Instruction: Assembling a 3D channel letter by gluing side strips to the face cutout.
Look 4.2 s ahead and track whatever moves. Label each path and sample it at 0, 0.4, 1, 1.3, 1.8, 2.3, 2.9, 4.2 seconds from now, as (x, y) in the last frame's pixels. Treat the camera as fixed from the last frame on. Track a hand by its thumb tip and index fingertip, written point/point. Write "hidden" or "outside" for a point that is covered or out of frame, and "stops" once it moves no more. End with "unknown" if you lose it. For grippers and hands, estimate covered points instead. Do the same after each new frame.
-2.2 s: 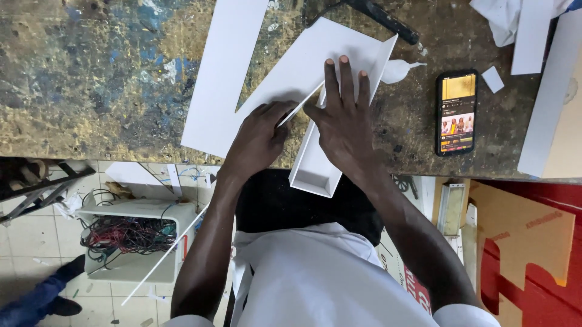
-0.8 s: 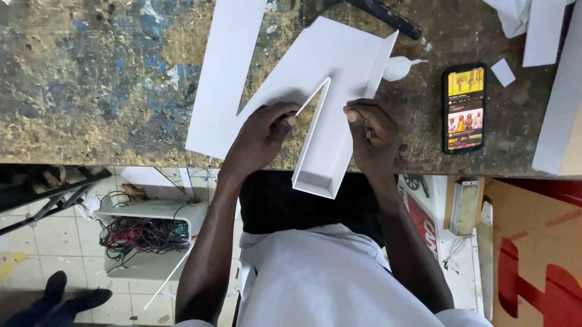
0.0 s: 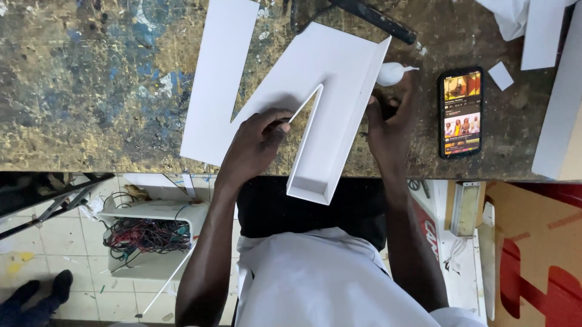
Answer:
folded white side strip: (278, 134) (279, 132) (278, 136) (279, 131) (264, 136) (258, 135) stops
small white glue bottle: (392, 74) (392, 74) (391, 75) (391, 68) (314, 55) (261, 61) (251, 55) (242, 20)
left hand: (286, 122)/(293, 111) (284, 127)/(292, 114) (284, 125)/(291, 113) (287, 124)/(293, 113) (283, 127)/(272, 103) (281, 127)/(266, 106) (283, 128)/(267, 112) (282, 125)/(265, 112)
right hand: (377, 96)/(407, 70) (376, 94)/(405, 68) (382, 80)/(403, 62) (390, 80)/(404, 49) (302, 69)/(315, 51) (262, 84)/(265, 68) (261, 86)/(262, 68) (270, 72)/(269, 54)

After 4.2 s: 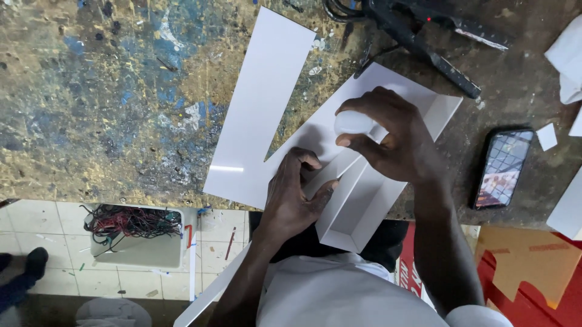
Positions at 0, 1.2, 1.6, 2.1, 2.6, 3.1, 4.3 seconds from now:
white letter N cutout: (314, 130) (314, 130) (314, 130) (314, 130) (332, 116) (328, 119) (328, 119)
folded white side strip: (305, 189) (324, 196) (322, 194) (321, 194) (332, 192) (330, 192) (318, 221)
small white glue bottle: (356, 124) (471, 176) (447, 169) (430, 128) stops
left hand: (334, 181)/(315, 164) (336, 186)/(331, 173) (337, 186)/(332, 172) (340, 185)/(333, 171) (355, 164)/(342, 153) (357, 163)/(345, 157) (327, 218)/(321, 198)
right hand: (337, 135)/(339, 113) (450, 175)/(470, 163) (426, 167)/(453, 155) (403, 168)/(477, 131) (421, 135)/(470, 93) (405, 192)/(398, 180) (398, 197)/(396, 173)

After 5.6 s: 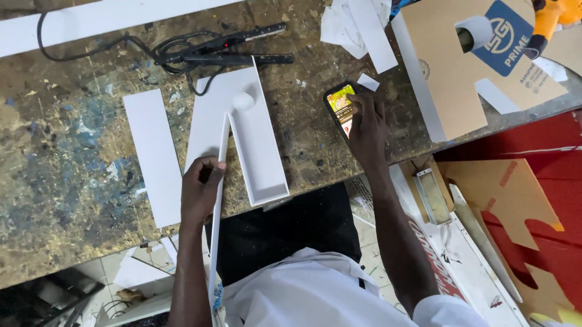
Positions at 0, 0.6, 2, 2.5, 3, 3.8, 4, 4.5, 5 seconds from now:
folded white side strip: (219, 191) (217, 191) (210, 205) (211, 211) (212, 209) (214, 214) (216, 201) (216, 198) (210, 209)
long flat white strip: (372, 32) (372, 32) (372, 32) (372, 32) (372, 32) (372, 32) (372, 32) outside (331, 24)
left hand: (221, 159)/(220, 160) (220, 158)/(218, 159) (210, 188)/(212, 178) (213, 188)/(214, 181) (212, 193)/(214, 183) (204, 181)/(203, 171) (207, 147)/(202, 135) (220, 159)/(211, 146) (210, 180)/(206, 173)
right hand: (357, 107)/(348, 98) (299, 130)/(289, 126) (220, 173)/(209, 156) (225, 216)/(225, 180) (231, 230)/(222, 203) (262, 189)/(256, 179) (326, 134)/(323, 125) (388, 59)/(391, 74) (404, 112)/(407, 118)

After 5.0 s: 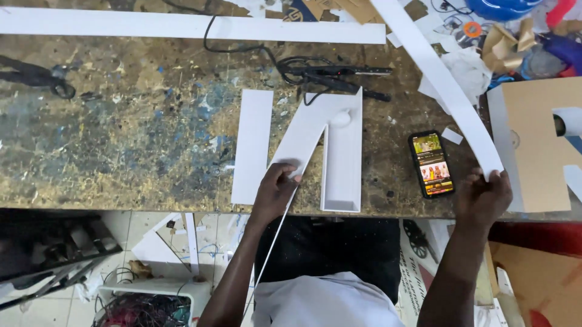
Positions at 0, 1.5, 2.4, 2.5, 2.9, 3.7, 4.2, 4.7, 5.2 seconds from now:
left hand: (299, 177)/(295, 169) (303, 171)/(300, 167) (301, 173)/(300, 168) (301, 173)/(300, 168) (304, 174)/(299, 168) (292, 195)/(292, 184) stops
right hand: (488, 172)/(491, 178) (432, 161)/(438, 147) (429, 164)/(433, 146) (430, 165)/(434, 148) (393, 170)/(387, 160) (301, 207)/(296, 194) (307, 201)/(296, 184) (313, 173)/(323, 151) (317, 175)/(313, 158)

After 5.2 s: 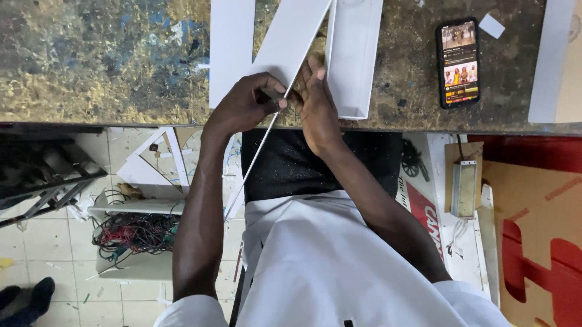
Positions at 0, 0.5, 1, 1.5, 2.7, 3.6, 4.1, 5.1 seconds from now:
folded white side strip: (277, 109) (278, 109) (278, 114) (278, 111) (276, 98) (270, 88) stops
small white glue bottle: outside outside outside hidden outside (280, 55) (271, 65) (286, 34)
left hand: (287, 101)/(284, 92) (285, 102)/(282, 92) (282, 105)/(281, 94) (287, 101)/(277, 97) (283, 92)/(266, 88) (276, 88)/(262, 88) (276, 88)/(263, 86) (278, 90)/(265, 90)
right hand: (320, 74)/(314, 54) (318, 80)/(310, 61) (318, 80)/(308, 63) (337, 75)/(334, 46) outside (254, 55)/(264, 35) (249, 59)/(256, 46) (262, 36)/(270, 14)

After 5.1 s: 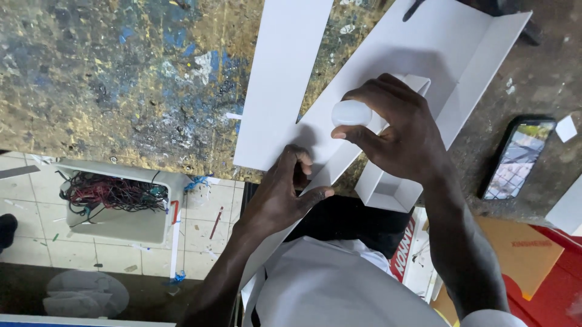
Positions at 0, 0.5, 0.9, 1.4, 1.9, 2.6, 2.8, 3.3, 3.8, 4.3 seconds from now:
white letter N cutout: (355, 86) (355, 86) (355, 86) (355, 86) (355, 86) (355, 86) (355, 86) (367, 88) (396, 92) (398, 94)
folded white side strip: (323, 180) (323, 177) (321, 176) (321, 176) (320, 182) (321, 195) (319, 199) (324, 198) (341, 192) (342, 201)
small white glue bottle: (353, 114) (361, 98) (378, 80) (400, 58) (461, 47) (441, 182) (403, 205) (403, 212) (414, 220) (401, 203)
left hand: (330, 191)/(309, 171) (328, 189)/(307, 171) (327, 188)/(307, 171) (326, 187)/(307, 170) (328, 191)/(308, 171) (327, 190)/(315, 177) (327, 191)/(313, 177) (335, 191)/(323, 178) (350, 191)/(342, 178) (336, 216)/(336, 194)
right hand: (329, 134)/(345, 104) (336, 114)/(355, 88) (351, 96)/(370, 70) (370, 73)/(394, 48) (431, 58)/(451, 35) (424, 191)/(438, 160) (392, 211)/(403, 184) (397, 218)/(401, 199) (397, 224)/(409, 207) (382, 209)/(394, 185)

